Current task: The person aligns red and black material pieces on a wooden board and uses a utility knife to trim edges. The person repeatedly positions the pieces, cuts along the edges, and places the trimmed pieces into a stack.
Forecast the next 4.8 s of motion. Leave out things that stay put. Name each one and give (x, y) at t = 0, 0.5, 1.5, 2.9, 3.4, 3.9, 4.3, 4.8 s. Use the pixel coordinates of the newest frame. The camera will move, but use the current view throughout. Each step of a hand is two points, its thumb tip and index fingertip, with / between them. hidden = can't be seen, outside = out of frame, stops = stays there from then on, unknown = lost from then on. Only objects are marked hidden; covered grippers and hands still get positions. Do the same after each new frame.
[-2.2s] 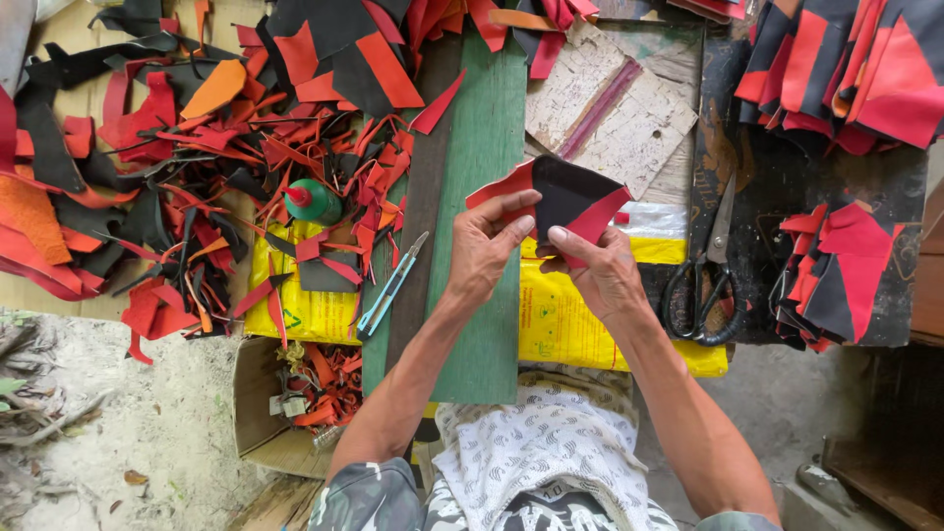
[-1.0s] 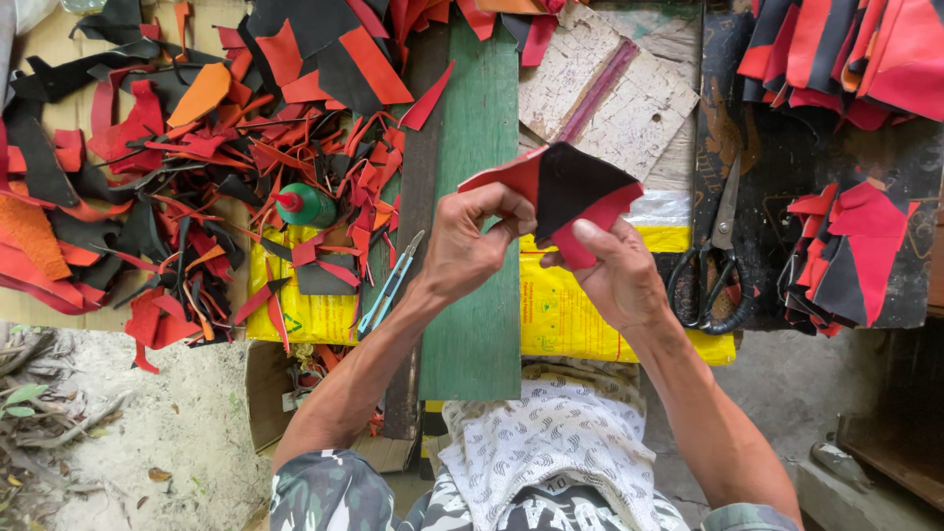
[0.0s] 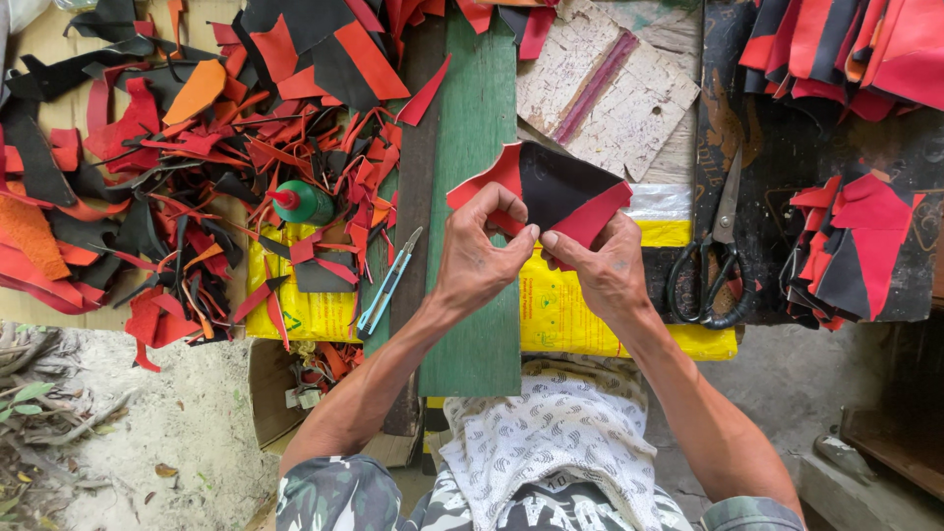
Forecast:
red and black leather patchwork piece: (552, 192) (541, 184) (562, 233) (574, 187) (575, 188) (573, 189) (574, 191) (544, 197)
left hand: (532, 229)/(518, 222) (512, 210)/(515, 194) (462, 227)/(474, 224) (529, 213)/(531, 188) (536, 219)/(536, 193) (535, 209)/(533, 173) (536, 212)/(529, 176) (524, 208)/(521, 151)
right hand: (549, 236)/(558, 225) (544, 226)/(542, 217) (563, 278)/(547, 249) (574, 218)/(562, 207) (552, 229)/(556, 213) (552, 228)/(558, 208) (550, 228)/(556, 214) (592, 200)/(621, 166)

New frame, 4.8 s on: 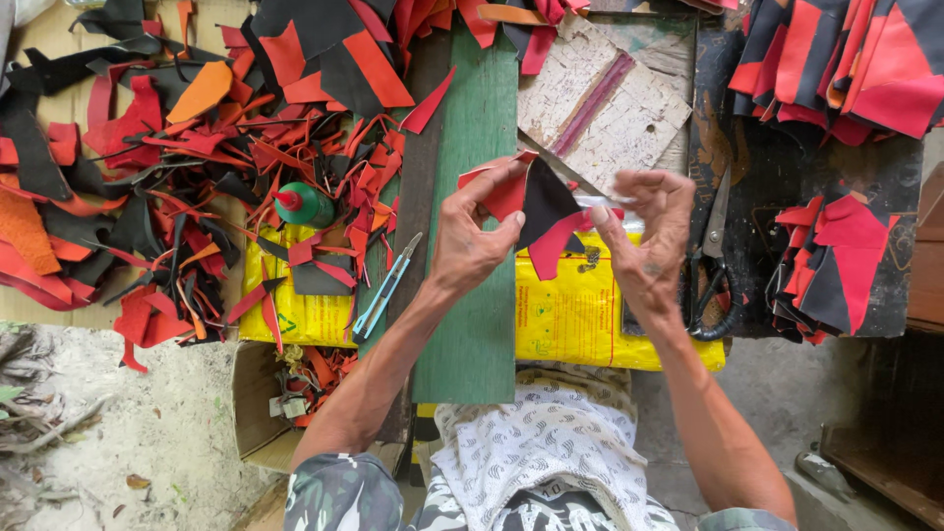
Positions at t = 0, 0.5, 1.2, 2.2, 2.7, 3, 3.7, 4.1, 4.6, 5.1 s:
red and black leather patchwork piece: (543, 207) (550, 218) (550, 231) (547, 239) (545, 244) (547, 241) (545, 237) stops
left hand: (523, 216)/(522, 162) (527, 221)/(531, 166) (526, 218)/(536, 175) (530, 213)/(533, 178) (529, 217)/(531, 182) (529, 220)/(534, 185) (531, 211)/(526, 182) (531, 205)/(526, 181) (530, 204)/(520, 175) (530, 203)/(518, 170)
right hand: (589, 211)/(618, 180) (548, 211)/(555, 180) (551, 217)/(555, 183) (544, 221)/(553, 193) (549, 224)/(556, 196) (542, 223)/(553, 196) (550, 200)/(566, 182) (554, 199)/(572, 183) stops

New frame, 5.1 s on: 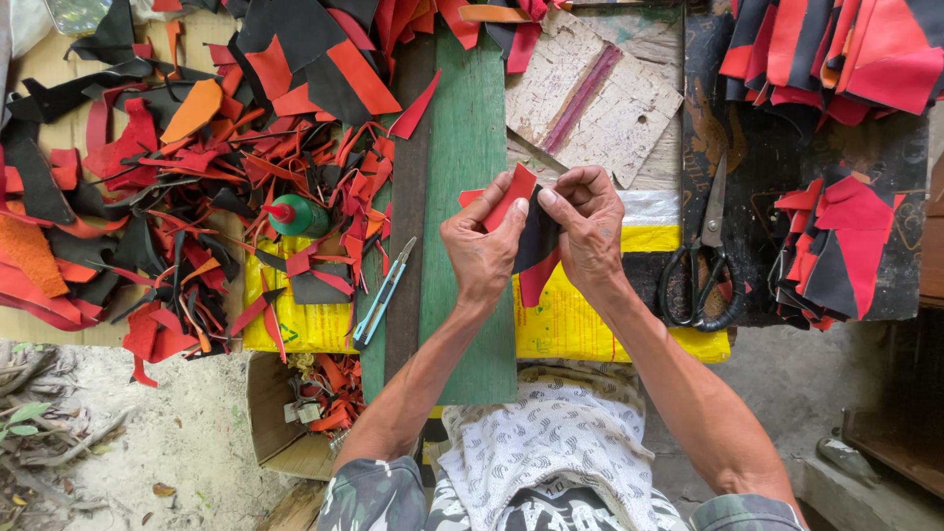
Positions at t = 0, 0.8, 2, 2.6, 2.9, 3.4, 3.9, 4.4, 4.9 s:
red and black leather patchwork piece: (535, 233) (532, 238) (533, 247) (531, 219) (491, 179) (489, 177) (529, 138) (615, 136) (610, 145)
light blue utility knife: (383, 296) (383, 296) (383, 296) (383, 296) (383, 296) (392, 281) (397, 263) (404, 243) (458, 210)
left hand: (522, 203)/(507, 170) (523, 197)/(507, 187) (513, 199)/(506, 190) (484, 212)/(481, 191) (421, 278)/(404, 252) (394, 298)/(382, 285) (400, 272)/(399, 256) (408, 254)/(406, 238) (462, 223)/(458, 206)
right hand: (547, 195)/(569, 180) (539, 200)/(559, 182) (530, 215)/(526, 217) (544, 190)/(546, 160) (563, 197)/(568, 189) (518, 193)/(552, 169) (561, 156)/(595, 127) (636, 150)/(663, 133) (629, 164)/(654, 143)

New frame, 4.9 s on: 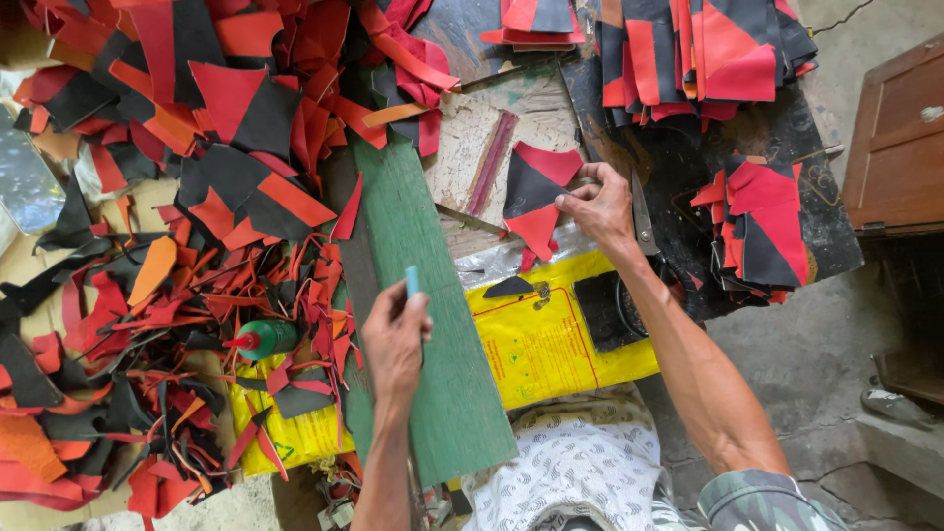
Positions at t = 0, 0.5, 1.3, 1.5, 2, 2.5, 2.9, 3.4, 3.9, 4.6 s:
red and black leather patchwork piece: (535, 189) (536, 192) (540, 193) (539, 193) (539, 193) (540, 191) (539, 189) (443, 262) (426, 267) (430, 268)
light blue utility knife: (413, 288) (479, 209) (482, 210) (481, 209) (481, 209) (420, 275) (355, 478) (407, 494) (418, 508) (446, 486)
long dark metal ruler: (363, 295) (363, 295) (363, 295) (363, 295) (363, 295) (363, 295) (375, 319) (381, 323) (402, 338) (419, 320)
left hand: (420, 298)/(415, 282) (509, 222)/(488, 203) (506, 224)/(493, 213) (505, 225)/(491, 214) (504, 231)/(487, 220) (449, 275)/(434, 266) (381, 456)/(359, 471) (434, 486)/(374, 466) (444, 503)/(458, 497) (463, 464)/(468, 498)
right hand: (560, 199)/(576, 174) (559, 204)/(583, 180) (565, 201)/(578, 186) (564, 202)/(563, 188) (561, 203)/(564, 188) (555, 205)/(563, 186) (556, 197)/(567, 176) (471, 260)/(473, 239) (441, 266)/(435, 245) (443, 268)/(437, 249)

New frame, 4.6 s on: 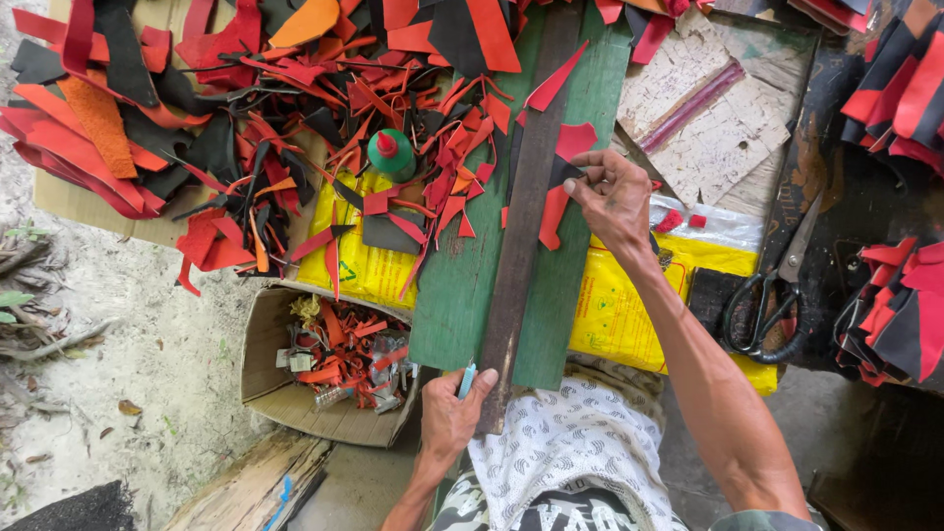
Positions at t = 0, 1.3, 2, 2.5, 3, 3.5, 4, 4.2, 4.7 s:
light blue utility knife: (468, 382) (465, 379) (466, 378) (467, 375) (465, 372) (464, 371) (465, 372) (427, 365) (373, 302)
left hand: (491, 372)/(478, 403) (491, 370)/(480, 392) (494, 371)/(480, 387) (500, 370)/(481, 391) (496, 366)/(484, 390) (495, 366)/(480, 393) (497, 364)/(479, 395) (456, 358)/(450, 376) (380, 269)/(394, 284)
right hand: (570, 185)/(575, 163) (538, 165)/(542, 127) (537, 242)/(543, 128) (540, 246)/(543, 125) (538, 246)/(542, 127) (537, 244)/(540, 125) (521, 233)/(539, 123) stops

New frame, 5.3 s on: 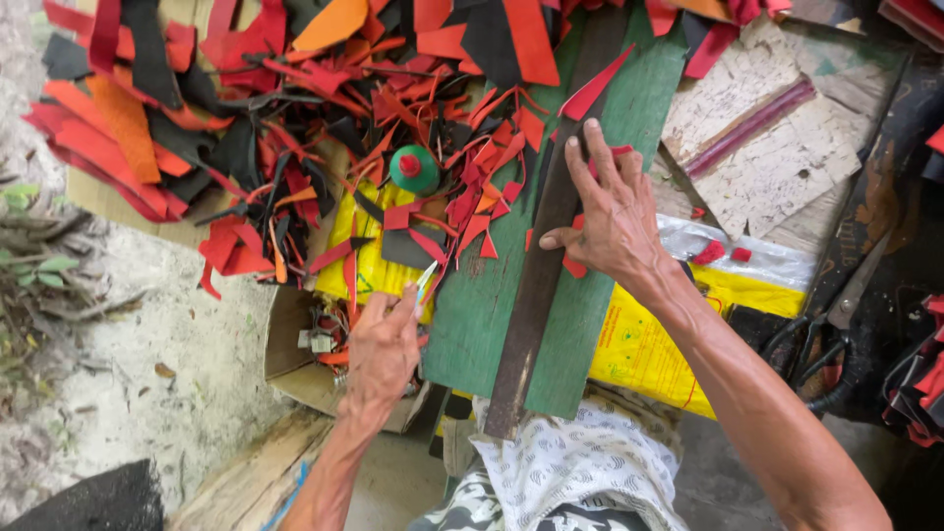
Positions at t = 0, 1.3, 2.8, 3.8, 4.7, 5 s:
light blue utility knife: (417, 292) (545, 163) (529, 239) (516, 295) (545, 163) (547, 161)
left hand: (402, 301)/(406, 279) (548, 165)/(554, 165) (529, 241)/(530, 246) (515, 301)/(516, 291) (548, 162)/(554, 165) (546, 158)/(547, 180)

